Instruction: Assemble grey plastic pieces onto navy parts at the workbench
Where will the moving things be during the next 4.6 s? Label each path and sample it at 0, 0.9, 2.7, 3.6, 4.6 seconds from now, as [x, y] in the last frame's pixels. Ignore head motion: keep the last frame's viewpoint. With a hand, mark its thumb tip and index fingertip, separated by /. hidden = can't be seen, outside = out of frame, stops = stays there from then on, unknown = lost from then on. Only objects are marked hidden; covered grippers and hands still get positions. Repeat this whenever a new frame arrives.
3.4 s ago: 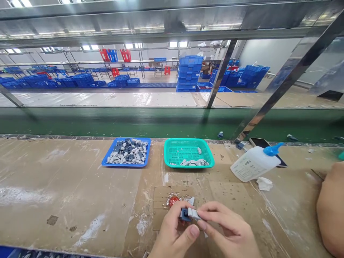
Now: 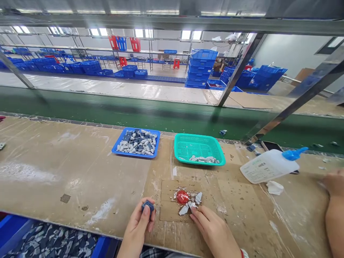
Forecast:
navy plastic part: [148, 206] [197, 208] hidden hidden hidden
grey plastic piece: [192, 206] [207, 207] hidden hidden hidden
navy plastic part: hidden hidden [193, 124] [166, 123] [171, 200]
left hand: [149, 205]/[154, 204] [207, 211]/[208, 204] [124, 132]/[124, 128] [164, 120]/[168, 125] [177, 200]/[179, 200]
right hand: [194, 217]/[191, 213] [214, 216]/[210, 209] [187, 159]/[186, 155] [210, 205]/[202, 201] [204, 204]/[200, 203]

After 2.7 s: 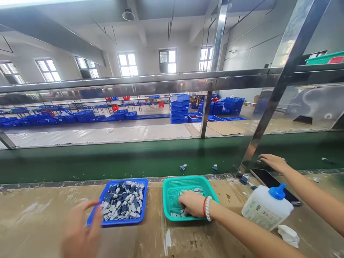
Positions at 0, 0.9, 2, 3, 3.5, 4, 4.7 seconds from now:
navy plastic part: [183, 167] [152, 177] outside hidden hidden hidden hidden
left hand: [104, 202]/[105, 195] [149, 176]/[155, 179] outside unknown
right hand: [185, 215]/[183, 208] outside outside unknown

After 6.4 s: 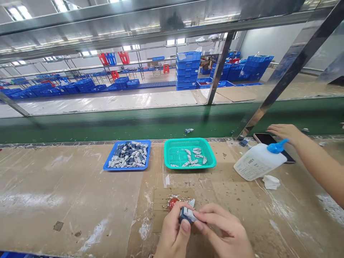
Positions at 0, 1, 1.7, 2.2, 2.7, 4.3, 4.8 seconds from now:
navy plastic part: hidden hidden [173, 121] [156, 132] [131, 218] hidden hidden
right hand: [199, 221]/[190, 218] [181, 149]/[183, 146] [201, 187]/[198, 190] [195, 218]/[189, 215] [187, 217]/[184, 217] [184, 159]/[185, 158] [188, 162]/[188, 165]

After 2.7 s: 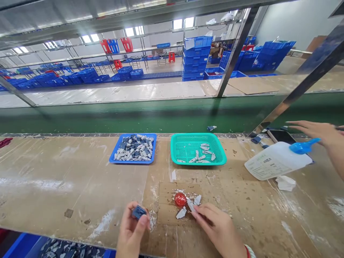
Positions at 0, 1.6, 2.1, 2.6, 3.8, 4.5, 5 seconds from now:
navy plastic part: hidden hidden [182, 123] [176, 127] [159, 215] [188, 214] hidden
grey plastic piece: hidden hidden [198, 159] hidden [197, 209] [192, 214] hidden
right hand: [194, 213]/[191, 212] [190, 154]/[191, 153] [197, 158]/[196, 161] unknown

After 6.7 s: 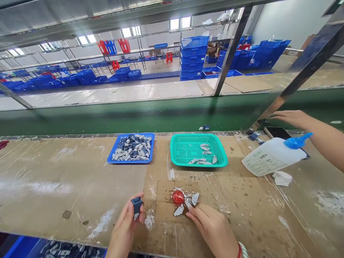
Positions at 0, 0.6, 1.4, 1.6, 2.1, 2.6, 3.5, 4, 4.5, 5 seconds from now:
navy plastic part: [137, 206] [157, 211] [193, 201] [187, 203] hidden hidden hidden hidden hidden hidden
grey plastic piece: [188, 204] [191, 200] [197, 197] [198, 204] hidden hidden hidden hidden hidden hidden
navy plastic part: hidden hidden hidden hidden hidden [160, 128] [143, 150] [163, 200] [161, 216] [160, 210]
grey plastic piece: hidden hidden hidden hidden hidden hidden [208, 199] [205, 214] [193, 209] [194, 205]
left hand: [132, 203]/[141, 196] [152, 205]/[163, 206] [189, 189]/[200, 192] [195, 196]/[200, 203] unknown
right hand: [190, 212]/[190, 219] [193, 208]/[192, 211] [207, 205]/[197, 202] [204, 219]/[192, 228] [193, 161]/[187, 160] [184, 164]/[182, 162] [211, 197]/[199, 191] [203, 218]/[198, 209] [196, 213]/[188, 209] [195, 212]/[191, 206]

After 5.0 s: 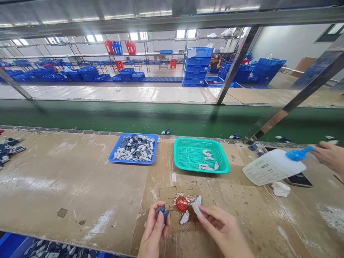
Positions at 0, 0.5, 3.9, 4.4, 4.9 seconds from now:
navy plastic part: [162, 212] [193, 218] [244, 195] stops
grey plastic piece: [197, 209] [201, 215] hidden hidden hidden
navy plastic part: hidden hidden hidden [177, 222] [149, 219]
grey plastic piece: hidden hidden hidden [217, 206] [194, 213]
left hand: [161, 212]/[165, 206] [189, 207]/[203, 215] unknown
right hand: [198, 216]/[194, 210] [209, 225]/[197, 213] [197, 142]/[197, 142] [218, 210]/[217, 209] [199, 219]/[195, 220]

